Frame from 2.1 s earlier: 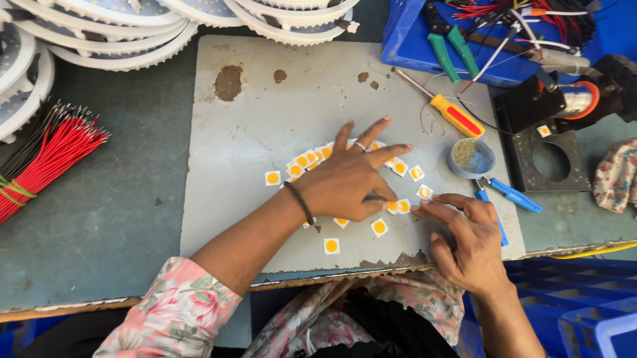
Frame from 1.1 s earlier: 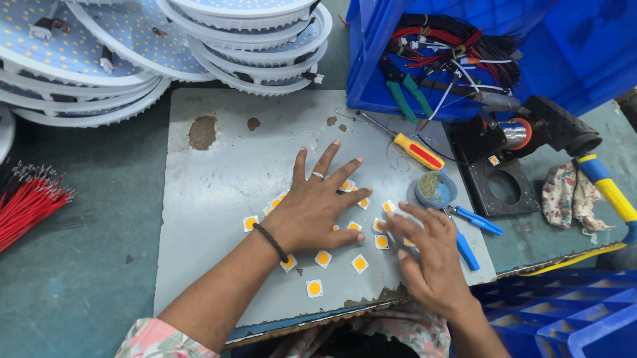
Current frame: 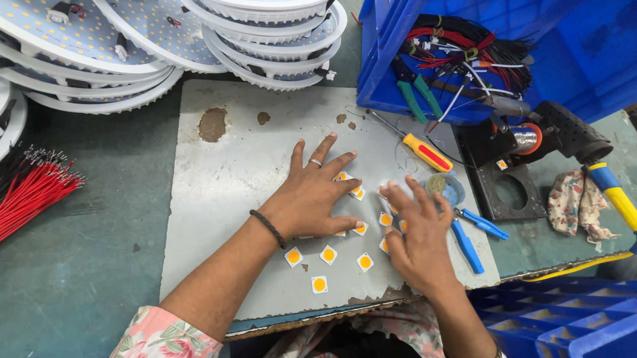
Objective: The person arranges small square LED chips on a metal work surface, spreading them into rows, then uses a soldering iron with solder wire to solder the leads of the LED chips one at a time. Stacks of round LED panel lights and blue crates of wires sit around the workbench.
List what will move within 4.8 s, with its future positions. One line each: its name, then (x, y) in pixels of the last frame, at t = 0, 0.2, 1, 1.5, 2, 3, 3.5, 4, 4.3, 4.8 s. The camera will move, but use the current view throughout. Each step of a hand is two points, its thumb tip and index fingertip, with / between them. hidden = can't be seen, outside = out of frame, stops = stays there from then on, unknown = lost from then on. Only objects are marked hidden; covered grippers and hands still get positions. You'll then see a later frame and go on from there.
left hand: (357, 229)/(355, 187) (358, 230)/(355, 187) (356, 231)/(360, 192) (359, 226)/(358, 176) (349, 232)/(347, 201) (352, 230)/(346, 202) (332, 204)/(337, 171) (328, 199)/(329, 171) (322, 198)/(317, 178) (318, 197)/(319, 182)
right hand: (391, 231)/(388, 189) (380, 240)/(369, 197) (387, 243)/(373, 198) (380, 237)/(370, 187) (377, 230)/(376, 178) (378, 228)/(377, 178) (376, 223)/(370, 171) (367, 204)/(350, 156) (357, 202)/(340, 149) (362, 206)/(340, 156)

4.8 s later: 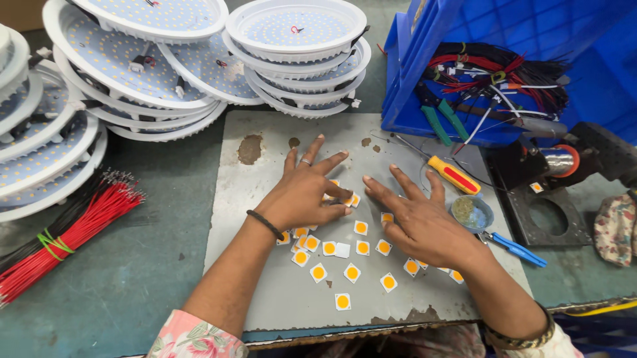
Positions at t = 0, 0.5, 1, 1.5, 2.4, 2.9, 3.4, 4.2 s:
small square LED chip: (342, 251) (342, 251) (342, 251) (342, 251) (342, 251) (342, 251) (342, 251) (352, 235)
left hand: (345, 216)/(347, 201) (338, 208)/(340, 199) (341, 216)/(352, 199) (341, 216)/(345, 201) (345, 226)/(353, 210) (323, 203)/(335, 179) (331, 192)/(341, 179) (338, 184)/(348, 171)
right hand: (389, 226)/(367, 176) (385, 247)/(355, 191) (383, 253)/(355, 203) (387, 247)/(361, 189) (398, 216)/(378, 168) (380, 246)/(343, 199) (385, 242)/(346, 195) (362, 229)/(348, 194)

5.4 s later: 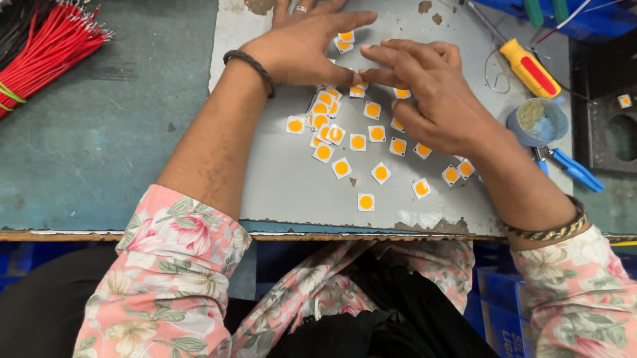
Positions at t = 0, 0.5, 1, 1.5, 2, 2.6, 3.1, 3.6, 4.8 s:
small square LED chip: (344, 45) (344, 45) (344, 45) (344, 45) (344, 45) (349, 54) (354, 49) (359, 46) (359, 46)
left hand: (349, 91)/(368, 18) (340, 77)/(353, 18) (340, 80)/(356, 22) (328, 85)/(345, 26) (329, 83)/(346, 23) (337, 42)/outside (340, 47)/outside (320, 87)/(328, 13) (332, 63)/outside
right hand: (407, 108)/(372, 51) (417, 89)/(388, 35) (411, 97)/(380, 55) (408, 88)/(379, 52) (405, 91)/(381, 25) (382, 111)/(349, 42) (403, 117)/(362, 55) (423, 97)/(396, 33) (402, 105)/(369, 42)

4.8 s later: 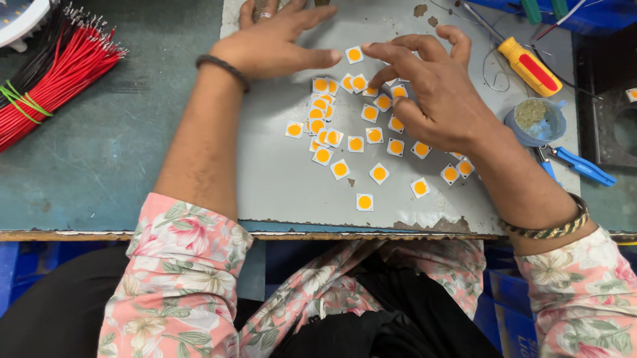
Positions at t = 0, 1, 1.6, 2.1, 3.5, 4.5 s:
small square LED chip: (320, 86) (320, 86) (315, 82) (330, 75) (320, 68) (320, 68)
left hand: (335, 68)/(331, 8) (340, 66)/(334, 4) (307, 93)/(308, 6) (325, 82)/(318, 2) (315, 93)/(311, 9) (307, 124)/(309, 43)
right hand: (405, 107)/(369, 47) (426, 90)/(388, 31) (390, 118)/(353, 60) (399, 120)/(358, 63) (378, 132)/(334, 72) (385, 146)/(342, 100)

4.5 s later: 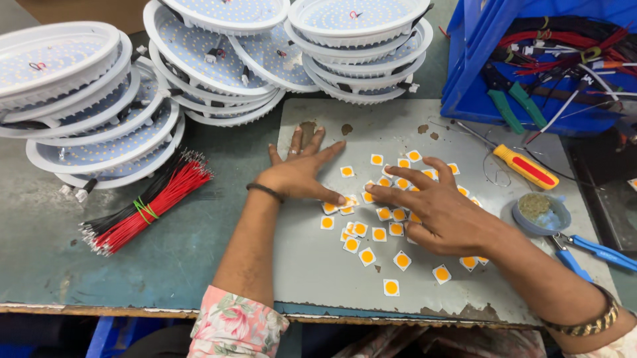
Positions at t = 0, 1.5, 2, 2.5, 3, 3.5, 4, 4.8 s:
left hand: (340, 211)/(341, 146) (338, 205)/(339, 140) (351, 195)/(346, 136) (350, 197)/(345, 138) (343, 205)/(344, 139) (350, 191)/(347, 136) (348, 191)/(345, 137) (347, 206)/(345, 136)
right hand: (413, 229)/(370, 190) (401, 232)/(360, 187) (405, 231)/(361, 191) (402, 227)/(364, 181) (397, 227)/(359, 182) (400, 223)/(364, 178) stops

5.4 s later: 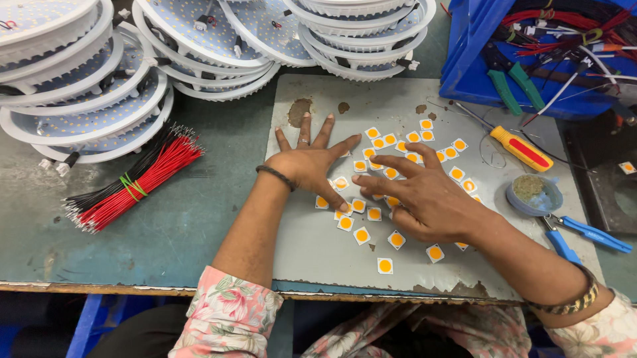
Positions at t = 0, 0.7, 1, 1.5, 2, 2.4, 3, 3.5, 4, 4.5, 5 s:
left hand: (338, 221)/(357, 137) (344, 210)/(358, 137) (350, 208)/(359, 135) (348, 199)/(360, 133) (347, 197)/(358, 132) (344, 125)/(347, 96) (380, 165)/(379, 125) (393, 178)/(386, 131) (385, 240)/(380, 175) (376, 199)/(383, 170) (349, 326)/(368, 243)
right hand: (399, 212)/(357, 179) (404, 234)/(348, 202) (398, 244)/(341, 209) (403, 241)/(347, 206) (400, 238)/(345, 202) (444, 161)/(421, 123) (389, 164)/(400, 112) (389, 174)/(396, 124) (390, 235)/(395, 177) (404, 199)/(398, 151) (531, 136)/(533, 125)

